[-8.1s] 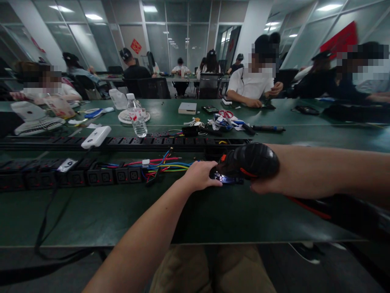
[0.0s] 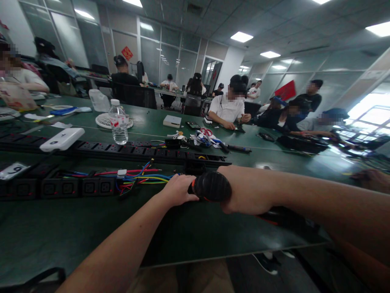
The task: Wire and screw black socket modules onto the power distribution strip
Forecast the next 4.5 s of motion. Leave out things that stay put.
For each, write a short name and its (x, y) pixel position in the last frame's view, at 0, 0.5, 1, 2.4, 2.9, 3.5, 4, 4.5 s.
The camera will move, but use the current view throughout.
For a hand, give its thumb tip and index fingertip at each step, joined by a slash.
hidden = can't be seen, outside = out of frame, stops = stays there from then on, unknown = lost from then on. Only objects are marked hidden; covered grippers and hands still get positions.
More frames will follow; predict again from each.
black and orange cordless screwdriver: (214, 187) (217, 192) (218, 193) (223, 187) (223, 187) (224, 187) (230, 187) (230, 186)
right hand: (229, 207)/(230, 204) (233, 211)/(234, 211) (232, 210)/(231, 211) (222, 212)/(221, 202) unknown

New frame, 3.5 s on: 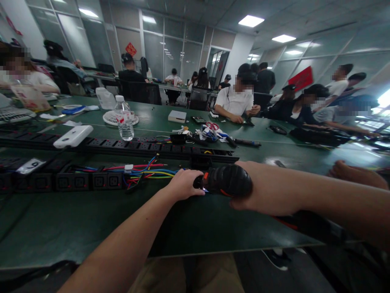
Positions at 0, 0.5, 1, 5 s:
right hand: (239, 201)/(225, 189) (240, 200)/(229, 188) (242, 200)/(238, 199) unknown

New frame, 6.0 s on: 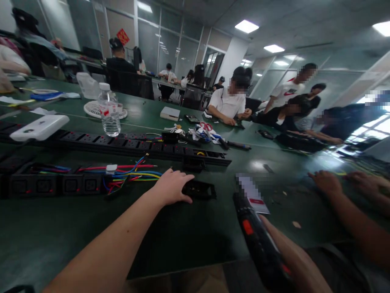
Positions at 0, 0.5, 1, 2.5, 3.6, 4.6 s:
black and orange cordless screwdriver: (262, 248) (235, 215) (228, 224) stops
black socket module: (199, 190) (205, 187) (198, 187) (195, 182) (200, 190) (193, 191)
left hand: (192, 203)/(194, 178) (191, 197)/(195, 178) (191, 199)/(196, 180) (188, 184)/(188, 185) (193, 177)/(194, 177) (190, 182)/(190, 180)
right hand: (258, 246)/(251, 214) (242, 225)/(230, 197) (203, 215)/(203, 175) (199, 198)/(196, 181) (205, 204)/(202, 189) (192, 179)/(192, 181)

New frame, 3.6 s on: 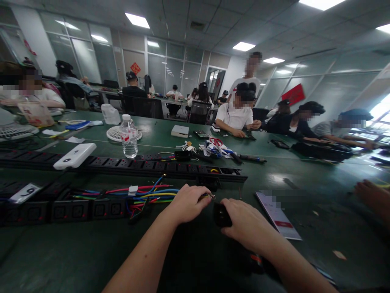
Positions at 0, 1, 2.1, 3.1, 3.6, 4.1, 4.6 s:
black socket module: (222, 215) (215, 217) (215, 217) (230, 211) (219, 209) (215, 217) (228, 207)
left hand: (211, 198)/(211, 197) (208, 204)/(208, 201) (204, 201)/(197, 203) (204, 197)/(197, 199) (204, 201)/(198, 202) (201, 210)/(199, 211) (198, 215)/(200, 213)
right hand: (226, 228)/(221, 211) (209, 200)/(210, 202) (216, 204)/(217, 202) (229, 219)/(228, 200) (220, 219)/(218, 198) (218, 229)/(211, 207) (225, 210)/(220, 198)

